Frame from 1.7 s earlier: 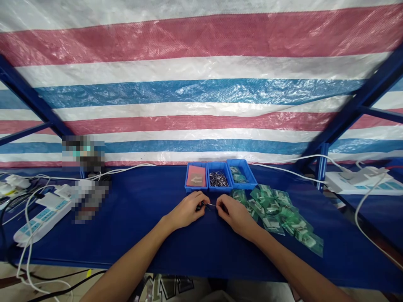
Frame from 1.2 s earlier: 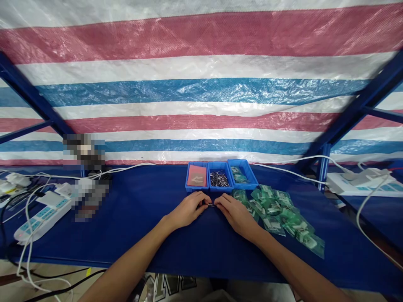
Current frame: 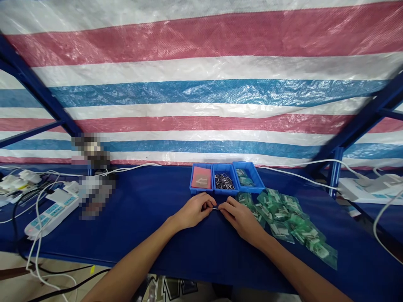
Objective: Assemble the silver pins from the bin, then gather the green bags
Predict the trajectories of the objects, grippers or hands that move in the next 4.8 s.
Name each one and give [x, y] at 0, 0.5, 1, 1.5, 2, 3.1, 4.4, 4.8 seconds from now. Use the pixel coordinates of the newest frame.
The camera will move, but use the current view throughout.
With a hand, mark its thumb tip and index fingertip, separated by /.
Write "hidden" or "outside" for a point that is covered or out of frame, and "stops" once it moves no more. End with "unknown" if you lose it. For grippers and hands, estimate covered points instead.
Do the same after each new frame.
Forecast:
silver pin: [215, 209] [216, 209] [215, 208] [216, 209] [216, 209] [225, 205] [227, 194] [227, 194]
left hand: [212, 209]/[216, 206] [213, 209]/[216, 206] [213, 209]/[216, 204] [215, 209]/[216, 206] [214, 209]/[215, 206] [213, 210]/[216, 209] [212, 210]/[214, 214] [212, 210]/[214, 214]
right hand: [223, 209]/[218, 212] [223, 209]/[218, 211] [223, 208]/[218, 212] [223, 207]/[220, 212] [223, 206]/[220, 212] [230, 197]/[234, 212] [230, 197]/[227, 199] [230, 198]/[228, 201]

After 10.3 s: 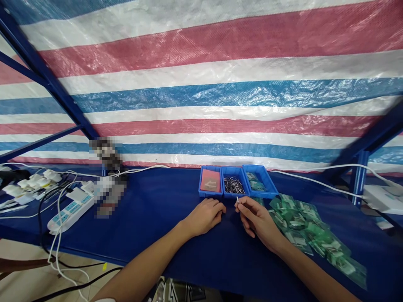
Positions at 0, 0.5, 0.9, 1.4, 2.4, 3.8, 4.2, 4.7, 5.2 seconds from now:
silver pin: [237, 200] [237, 199] [238, 200] [240, 197] [238, 201] [243, 197] stops
right hand: [238, 203]/[237, 208] [238, 204]/[237, 207] [239, 204]/[237, 207] [242, 201]/[240, 203] [240, 203]/[239, 205] [245, 197]/[246, 206] [245, 195]/[244, 200] stops

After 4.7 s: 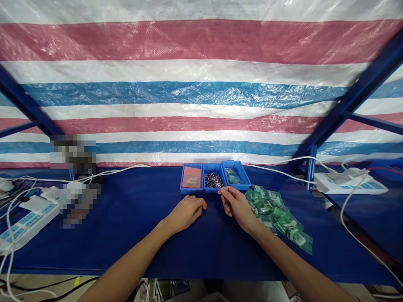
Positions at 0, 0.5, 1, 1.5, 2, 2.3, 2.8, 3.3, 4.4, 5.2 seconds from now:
silver pin: [220, 190] [221, 190] [222, 189] [219, 192] [215, 196] [206, 211] [206, 210] [206, 210] hidden [210, 196]
left hand: [202, 207]/[205, 211] [202, 207]/[205, 211] [202, 207]/[205, 210] [207, 215]/[199, 209] [197, 211]/[195, 211] [204, 210]/[201, 210] [205, 209]/[202, 209] [204, 208]/[201, 209] [205, 207]/[201, 208] [204, 209]/[197, 210]
right hand: [221, 189]/[220, 194] [222, 186]/[220, 193] [223, 186]/[220, 190] [219, 192]/[217, 197] [216, 197]/[215, 203] [211, 203]/[211, 206] [210, 210]/[209, 213] [210, 210]/[209, 213] [208, 206]/[206, 209] [215, 198]/[213, 201]

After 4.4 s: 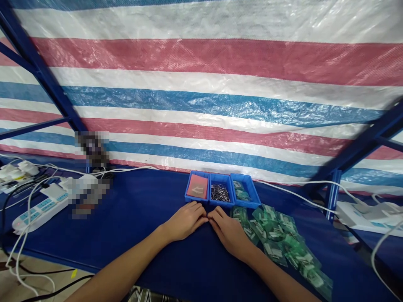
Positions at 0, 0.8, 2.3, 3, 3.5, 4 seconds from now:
left hand: [208, 220]/[204, 220] [207, 222]/[199, 221] [206, 221]/[199, 223] stops
right hand: [211, 219]/[209, 223] [220, 213]/[217, 216] [222, 210]/[221, 212] stops

